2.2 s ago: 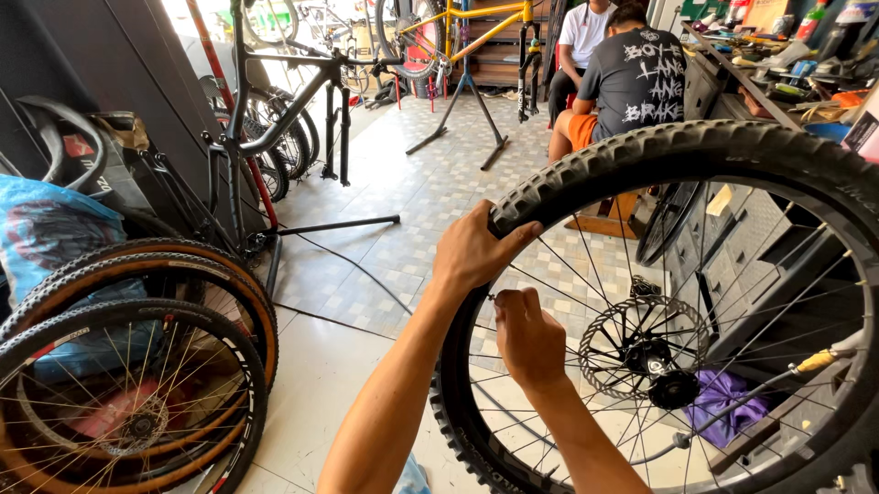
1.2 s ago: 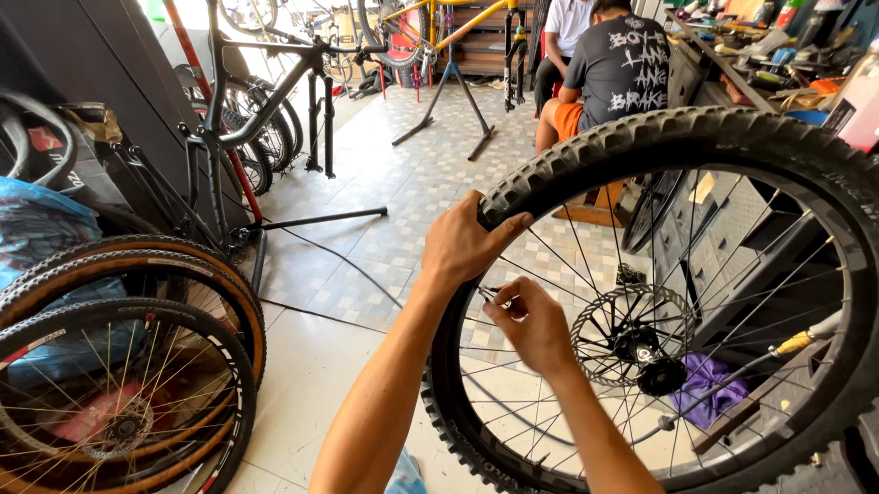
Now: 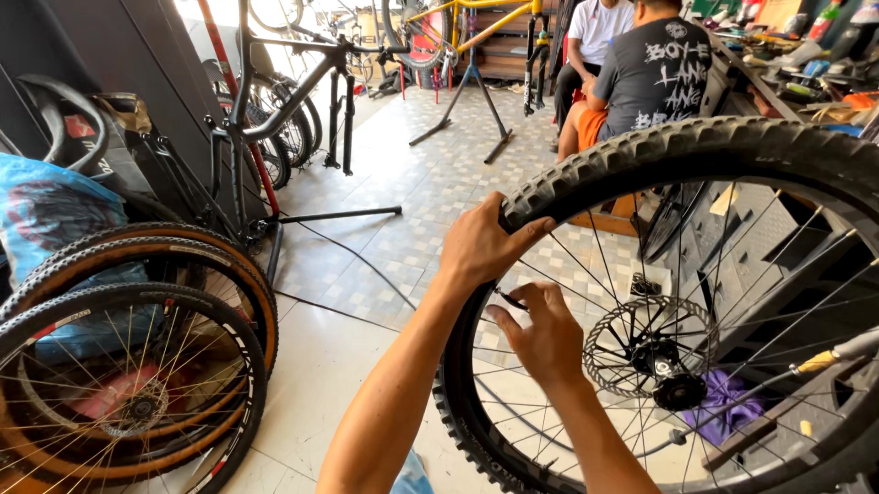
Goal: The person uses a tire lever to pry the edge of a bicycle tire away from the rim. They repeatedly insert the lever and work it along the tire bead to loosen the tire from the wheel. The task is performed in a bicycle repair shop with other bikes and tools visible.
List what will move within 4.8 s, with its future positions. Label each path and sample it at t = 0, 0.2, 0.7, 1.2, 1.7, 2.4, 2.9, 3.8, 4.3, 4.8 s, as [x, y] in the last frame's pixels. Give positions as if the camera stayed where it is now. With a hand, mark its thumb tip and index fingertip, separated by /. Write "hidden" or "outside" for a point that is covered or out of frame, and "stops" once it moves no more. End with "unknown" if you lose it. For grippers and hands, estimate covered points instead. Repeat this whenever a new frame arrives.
right hand: [497, 303]/[513, 296] [506, 297]/[511, 303] [493, 299]/[520, 289] [506, 306]/[513, 307] [506, 296]/[517, 313] [508, 300]/[518, 299] [517, 292]/[510, 309] [507, 301]/[513, 295] [504, 304]/[506, 294] [508, 301]/[512, 314]

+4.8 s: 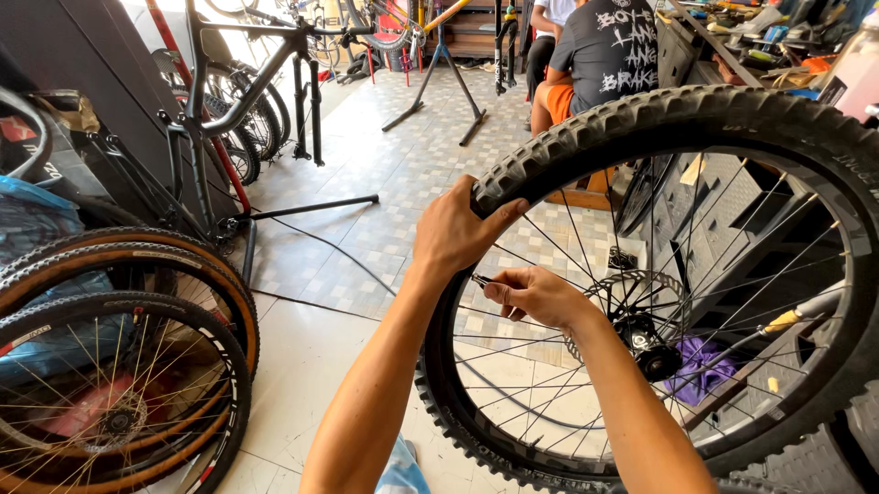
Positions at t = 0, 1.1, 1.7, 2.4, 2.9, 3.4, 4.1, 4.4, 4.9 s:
black knobby-tire bicycle wheel with disc rotor: [651, 303] [652, 309] [651, 308] [661, 304] [667, 302] [679, 295] [734, 249] [671, 289] [649, 286]
small black spoke wrench / lever tool: [483, 281] [483, 279] [490, 281] [533, 291] [493, 324] [510, 323] [630, 168] [629, 219] [640, 195]
left hand: [525, 208]/[476, 208] [529, 206]/[478, 204] [526, 205]/[479, 203] [551, 197]/[495, 196] [585, 189]/[523, 183] [552, 196]/[517, 131] [560, 178]/[514, 163] [587, 222]/[532, 197] [589, 188]/[533, 151]
right hand: [483, 286]/[489, 299] [490, 282]/[488, 289] [479, 285]/[500, 283] [524, 303]/[533, 296] [499, 335]/[501, 323] [512, 329]/[514, 316] [637, 177]/[645, 168] [618, 229]/[626, 221] [627, 190]/[632, 192]

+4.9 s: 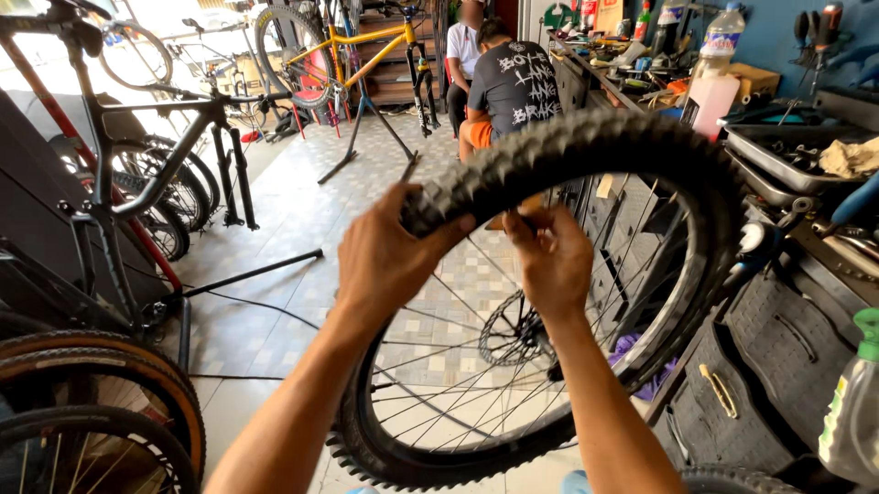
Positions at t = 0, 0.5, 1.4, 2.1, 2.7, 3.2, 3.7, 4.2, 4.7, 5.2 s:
black knobby-tire bicycle wheel with disc rotor: [536, 305] [594, 309] [550, 319] stops
small black spoke wrench / lever tool: [523, 222] [516, 235] [460, 271] [450, 288] [439, 292] [449, 292] [441, 292] stops
left hand: [468, 225]/[420, 196] [450, 240]/[422, 222] [432, 257]/[401, 230] [420, 274]/[396, 246] [413, 278]/[387, 249] stops
right hand: [511, 219]/[516, 221] [497, 232]/[507, 231] [447, 275]/[464, 272] [445, 296]/[461, 284] [446, 303]/[449, 297] [439, 301]/[466, 279] [444, 308]/[448, 297] [434, 305]/[454, 291] [443, 300]/[463, 281] [443, 313]/[448, 299]

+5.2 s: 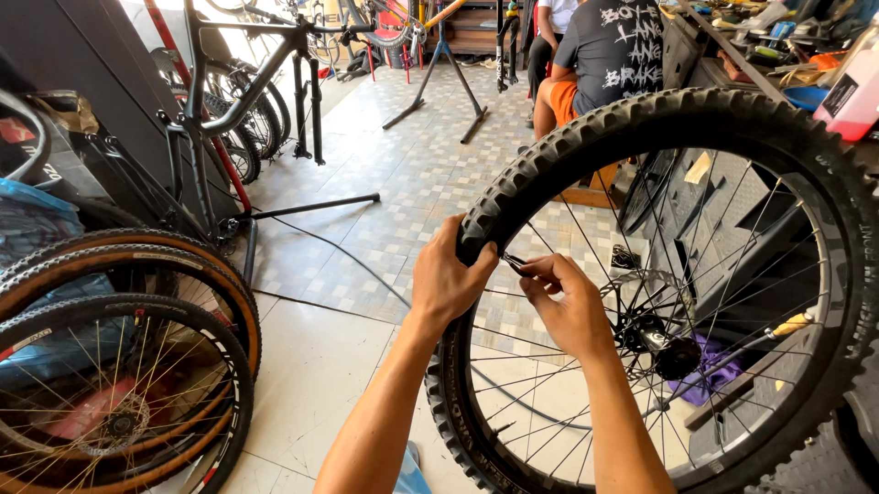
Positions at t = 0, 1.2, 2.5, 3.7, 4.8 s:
right hand: [518, 284]/[526, 270] [513, 272]/[532, 267] [523, 268]/[546, 249] [522, 273]/[531, 269] [522, 276]/[538, 260]

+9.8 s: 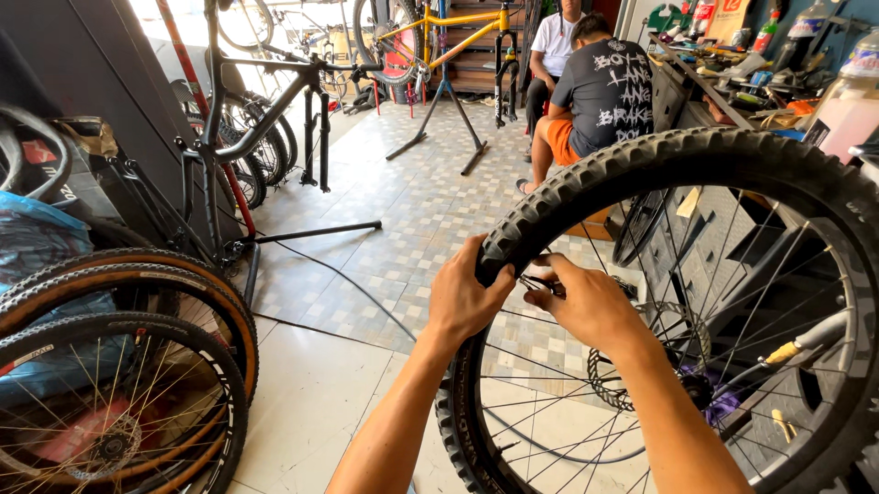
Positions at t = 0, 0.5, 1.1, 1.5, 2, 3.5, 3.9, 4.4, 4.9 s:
black knobby-tire bicycle wheel with disc rotor: [663, 349] [664, 345] [664, 348] [664, 347] [669, 350] [682, 347] stops
small black spoke wrench / lever tool: [538, 284] [534, 280] [524, 276] [530, 274] [544, 281] [514, 350] [513, 345] stops
left hand: [509, 269]/[488, 234] [507, 267]/[487, 232] [510, 266]/[489, 232] [509, 265]/[488, 230] [517, 264]/[494, 229] [525, 263]/[503, 226] [528, 264]/[504, 227] [522, 265]/[501, 228] [521, 265]/[499, 228]
right hand: [525, 294]/[541, 272] [520, 295]/[547, 279] [541, 281]/[535, 278] [533, 276]/[531, 281] [535, 289]/[553, 296] [517, 340]/[506, 334] [513, 336]/[510, 331] [502, 346]/[506, 333] [498, 346]/[513, 333]

